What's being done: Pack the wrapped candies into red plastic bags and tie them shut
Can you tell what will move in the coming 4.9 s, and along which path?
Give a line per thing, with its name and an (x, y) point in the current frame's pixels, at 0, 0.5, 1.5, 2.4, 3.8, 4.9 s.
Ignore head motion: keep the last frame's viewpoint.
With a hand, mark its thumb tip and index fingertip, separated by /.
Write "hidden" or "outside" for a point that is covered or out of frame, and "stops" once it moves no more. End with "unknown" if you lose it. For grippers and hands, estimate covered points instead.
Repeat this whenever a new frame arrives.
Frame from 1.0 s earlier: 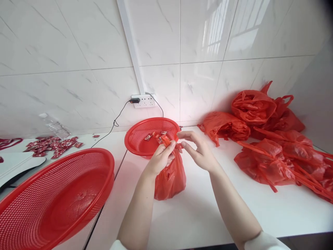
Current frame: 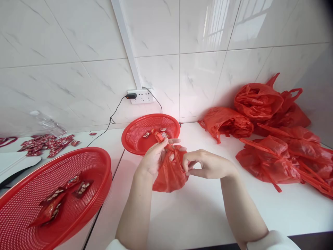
red plastic bag: (171, 170) (174, 166) (182, 167) (187, 163) hidden hidden
left hand: (168, 138)/(178, 140) (173, 140)/(181, 150) (173, 142)/(182, 137) (173, 151)/(164, 159) (181, 172)/(179, 159) (191, 166)/(188, 154)
right hand: (190, 173)/(191, 176) (181, 162)/(174, 147) (199, 130)/(203, 143) (208, 136)/(210, 143) unknown

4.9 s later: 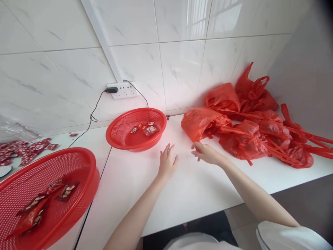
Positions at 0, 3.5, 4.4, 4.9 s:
left hand: (177, 156)/(175, 145) (144, 169)/(141, 163) (171, 172)/(164, 170) (164, 169)/(165, 160)

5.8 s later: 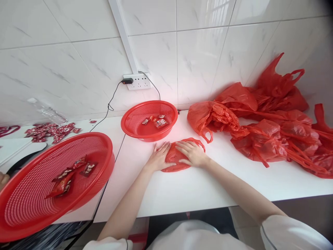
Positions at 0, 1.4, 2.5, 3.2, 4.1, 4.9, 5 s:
red plastic bag: (176, 156) (177, 162) stops
red plastic colander basket: (149, 120) (167, 113) (160, 114) (160, 114) (165, 114) stops
large red and white candy packet: (161, 122) (177, 135) (186, 144) (186, 143) (179, 155) stops
small red wrapped candy: hidden hidden (170, 134) (170, 134) (171, 134) (182, 139) (185, 140)
left hand: (175, 164)/(172, 144) (160, 145)/(160, 144) (157, 142)/(159, 140) stops
right hand: (180, 162)/(175, 147) (166, 145)/(171, 130) (182, 145)/(182, 141) (183, 145)/(181, 141) (170, 136)/(170, 132) (182, 142)/(178, 138) (186, 143)/(182, 138)

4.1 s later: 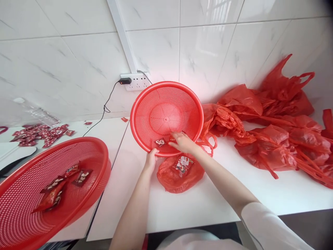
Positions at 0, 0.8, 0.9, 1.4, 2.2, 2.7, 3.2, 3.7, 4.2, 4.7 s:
small red wrapped candy: (172, 140) (185, 146) (189, 148) (193, 158) hidden hidden hidden hidden hidden hidden
orange and red wrapped candies: (180, 134) (180, 134) (180, 134) (180, 134) (181, 149) (191, 155) (190, 152) (189, 155) (186, 160) (184, 166)
right hand: (172, 142)/(171, 137) (184, 150)/(180, 145) (190, 150)/(185, 145) (187, 144)/(182, 141) (179, 151)/(175, 150) (190, 149)/(186, 150) (189, 153)/(184, 150) (191, 152)/(185, 149) (190, 152)/(185, 151) (187, 157)/(182, 150)

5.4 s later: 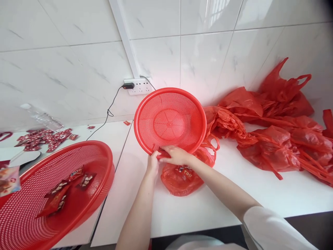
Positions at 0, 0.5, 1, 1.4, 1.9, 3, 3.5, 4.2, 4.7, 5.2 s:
red plastic colander basket: (170, 123) (168, 123) (171, 116) (184, 111) (184, 112) (191, 118) (175, 115) outside outside (27, 218)
red plastic colander basket: (56, 192) (56, 192) (56, 192) (56, 192) (56, 192) (48, 200) (67, 182) (98, 159) (128, 135) (139, 129)
dark red wrapped candy: (163, 153) (190, 167) stops
left hand: (160, 152)/(160, 152) (160, 151)/(159, 151) (159, 150)/(160, 145) (136, 147)/(134, 143) (133, 147)/(125, 148) (127, 151)/(115, 149) (128, 149)/(126, 148) (148, 150)/(142, 149) (145, 151)/(143, 151) (137, 149)/(133, 150)
right hand: (161, 158)/(158, 147) (193, 157)/(188, 151) (195, 149)/(191, 147) (198, 152)/(193, 150) (200, 151)/(195, 148) (201, 150)/(197, 150) (197, 150)/(191, 151) outside (71, 232)/outside (82, 216)/(84, 213)

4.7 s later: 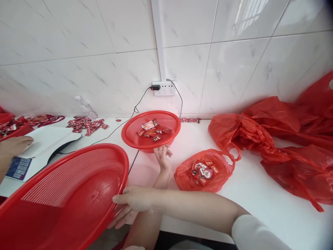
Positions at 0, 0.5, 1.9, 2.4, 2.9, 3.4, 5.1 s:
red plastic bag: (204, 172) (204, 172) (215, 167) (209, 172) (198, 159) (201, 154) (221, 155)
red plastic colander basket: (65, 201) (73, 181) (95, 166) stops
red plastic colander basket: (151, 130) (160, 126) stops
left hand: (164, 147)/(162, 146) (157, 143)/(153, 145) (172, 133)/(172, 127) (215, 140)/(213, 145) (195, 128)/(202, 131) (192, 150)/(201, 151) unknown
right hand: (105, 199)/(100, 214) (111, 189)/(111, 188) (251, 127)/(247, 122) (218, 140)/(208, 131) (219, 137)/(217, 137) (213, 133)/(205, 131) (202, 173)/(193, 169)

